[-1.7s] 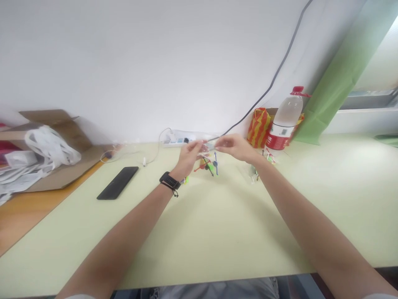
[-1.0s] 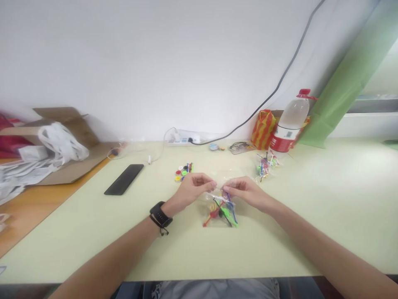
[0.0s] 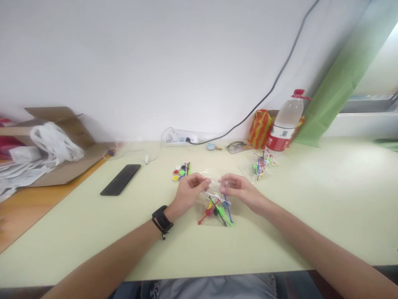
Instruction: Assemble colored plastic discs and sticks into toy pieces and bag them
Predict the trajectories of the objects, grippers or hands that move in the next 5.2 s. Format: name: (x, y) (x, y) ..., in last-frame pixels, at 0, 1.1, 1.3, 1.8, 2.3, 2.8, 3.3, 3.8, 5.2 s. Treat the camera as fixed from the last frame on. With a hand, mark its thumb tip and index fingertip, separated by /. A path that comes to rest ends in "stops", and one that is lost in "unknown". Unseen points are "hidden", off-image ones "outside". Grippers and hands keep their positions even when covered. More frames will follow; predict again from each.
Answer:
clear plastic bag of colored toy pieces: (215, 207) (219, 215) (226, 219) (223, 214) (220, 207) (223, 204) (224, 199) (219, 201) (216, 209)
left hand: (212, 181)/(209, 184) (217, 186)/(213, 190) (219, 191)/(216, 194) (218, 187)/(214, 192) (212, 181)/(210, 185) (211, 192)/(210, 188) (212, 183)/(217, 185) (215, 183)/(214, 183) (216, 189)/(215, 185)
right hand: (221, 191)/(221, 185) (222, 196)/(222, 188) (226, 197)/(222, 189) (227, 193)/(223, 189) (224, 184)/(222, 184) (226, 178)/(224, 179) (227, 177)/(227, 176) (228, 181)/(228, 177) (223, 183)/(220, 187)

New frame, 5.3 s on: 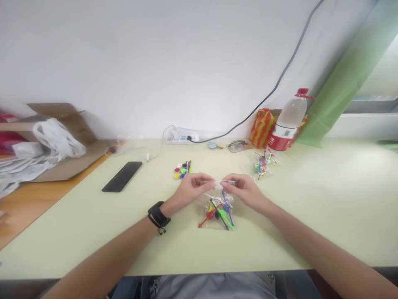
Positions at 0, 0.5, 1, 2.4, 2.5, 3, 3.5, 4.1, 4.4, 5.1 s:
clear plastic bag of colored toy pieces: (217, 209) (216, 212) (215, 207) (217, 198) (217, 198) (217, 198) (217, 196) (215, 195) (217, 195) (215, 203)
left hand: (216, 187)/(216, 184) (216, 187)/(217, 186) (211, 183)/(211, 182) (206, 179)/(210, 179) (208, 181)/(210, 180) (208, 181)/(209, 180) (208, 181)/(210, 177) (208, 180)/(209, 179) (208, 181)/(210, 181) (216, 188)/(217, 190)
right hand: (222, 185)/(220, 188) (222, 185)/(221, 189) (224, 189)/(224, 188) (231, 178)/(226, 179) (229, 180)/(225, 180) (227, 180)/(225, 177) (227, 179)/(225, 178) (226, 181)/(224, 180) (229, 180)/(223, 179) (221, 186)/(220, 191)

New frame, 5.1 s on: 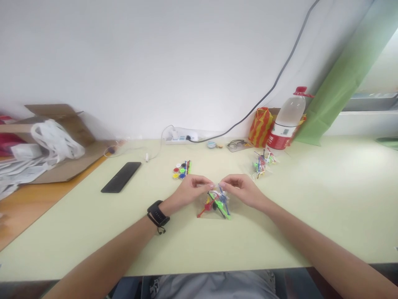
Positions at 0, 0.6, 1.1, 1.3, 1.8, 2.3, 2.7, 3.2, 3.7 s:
clear plastic bag of colored toy pieces: (215, 203) (213, 205) (218, 206) (216, 205) (238, 153) (247, 156) stops
black plastic disc: (183, 165) (183, 165) (183, 165) (183, 165) (183, 165) (194, 169) (203, 172) (214, 176) hidden
red plastic disc: (176, 170) (176, 170) (176, 170) (176, 170) (176, 170) (186, 172) (195, 174) (204, 175) hidden
green plastic disc: (182, 170) (182, 170) (182, 170) (182, 170) (182, 170) (194, 175) (202, 179) (212, 183) (213, 185)
blue plastic disc: (182, 176) (182, 176) (182, 176) (182, 176) (182, 176) (181, 174) (192, 179) (210, 192) (210, 192)
white plastic disc: (178, 165) (178, 165) (178, 165) (178, 165) (178, 165) (190, 168) (198, 169) (208, 171) hidden
green plastic stick: hidden hidden hidden hidden (188, 169) (189, 169) (199, 175) (227, 190) (227, 190)
left hand: (215, 187)/(216, 189) (213, 187)/(213, 192) (212, 186)/(209, 192) (210, 184)/(207, 190) (172, 151)/(175, 153) (192, 176)/(192, 162) (202, 182)/(205, 170) (215, 174)/(215, 169) (215, 173)/(213, 174)
right hand: (221, 185)/(220, 190) (221, 187)/(224, 194) (222, 188)/(227, 194) (222, 190)/(225, 195) (242, 145)/(243, 150) (238, 161)/(242, 162) (220, 168)/(226, 178) (217, 170)/(223, 184) (216, 172)/(222, 184)

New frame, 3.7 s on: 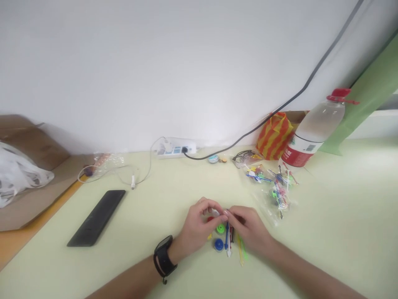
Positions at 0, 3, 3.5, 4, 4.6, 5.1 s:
black plastic disc: hidden hidden hidden (224, 220) (224, 220) (218, 205)
red plastic disc: hidden (213, 228) (213, 228) (213, 228) (212, 225) (207, 215)
green plastic disc: (221, 228) (221, 228) (221, 228) (221, 228) (221, 229) (215, 209)
left hand: (225, 215)/(222, 214) (243, 227)/(240, 227) (245, 230)/(242, 229) (231, 212)/(228, 214) (227, 236)/(228, 216) (219, 214)/(223, 206)

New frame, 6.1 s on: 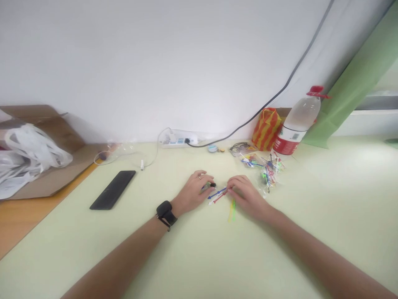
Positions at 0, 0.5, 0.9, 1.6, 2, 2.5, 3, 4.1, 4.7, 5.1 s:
black plastic disc: (213, 184) (203, 177) (229, 212) (207, 183) (194, 171) (193, 171) (214, 188) (219, 195) (221, 191) (220, 190)
red plastic disc: (201, 183) (198, 182) (198, 182) (196, 180) (194, 178) (197, 172) stops
yellow plastic disc: hidden hidden (198, 194) (196, 189) (195, 187) (201, 176) stops
green plastic disc: hidden hidden (207, 184) (205, 181) (204, 179) (213, 173) stops
blue plastic disc: hidden hidden (202, 187) (199, 184) (198, 183) (207, 174) stops
black plastic stick: (226, 189) (233, 181) (238, 175) (228, 186) (228, 190) (228, 189) (229, 175) (225, 195) stops
blue plastic stick: (217, 194) (221, 198) (236, 187) (210, 170) stops
red plastic stick: (220, 197) (229, 192) (237, 187) (212, 173) (218, 172) stops
white plastic stick: (215, 199) (217, 203) (215, 195) (212, 185) (210, 180) hidden hidden hidden hidden hidden
green plastic stick: (233, 210) (235, 216) (239, 213) (214, 181) (223, 185) stops
yellow plastic stick: (231, 211) (232, 216) (224, 202) (213, 183) hidden hidden hidden hidden hidden hidden
left hand: (213, 188)/(216, 185) (206, 179)/(208, 176) (238, 229)/(236, 216) (205, 187)/(212, 185) (203, 183)/(197, 174) (203, 181)/(197, 174) (220, 193)/(219, 185) (225, 199)/(226, 196) (220, 194)/(219, 187) (220, 193)/(219, 186)
right hand: (231, 192)/(226, 193) (227, 198)/(223, 202) (240, 178)/(238, 180) (234, 187)/(232, 189) (234, 190)/(231, 192) (235, 192)/(229, 191) (235, 183)/(235, 180) (229, 193)/(226, 192) (233, 192)/(229, 180) (235, 187)/(239, 198)

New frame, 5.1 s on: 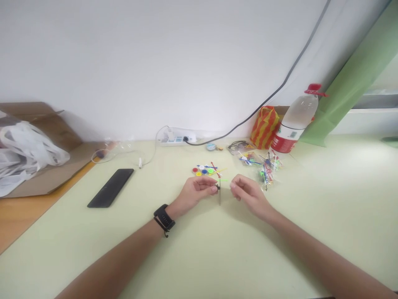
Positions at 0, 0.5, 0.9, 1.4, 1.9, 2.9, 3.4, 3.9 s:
black plastic disc: (218, 188) (209, 177) (201, 170) (207, 177) (190, 165) (180, 160) stops
black plastic stick: (220, 191) (209, 177) (203, 169) (209, 181) (191, 161) (182, 159) stops
green plastic stick: (224, 181) (224, 181) (224, 181) (224, 181) hidden hidden (224, 191) (230, 186)
left hand: (218, 190)/(217, 184) (207, 177)/(210, 173) (199, 170)/(203, 167) (206, 176)/(208, 179) (189, 165)/(190, 167) (180, 162)/(183, 161) stops
right hand: (233, 184)/(237, 195) (231, 187)/(229, 186) (229, 195)/(221, 186) (228, 197)/(221, 192) (228, 198)/(218, 187) (229, 191)/(223, 191) (230, 186)/(226, 188) (232, 186)/(226, 187)

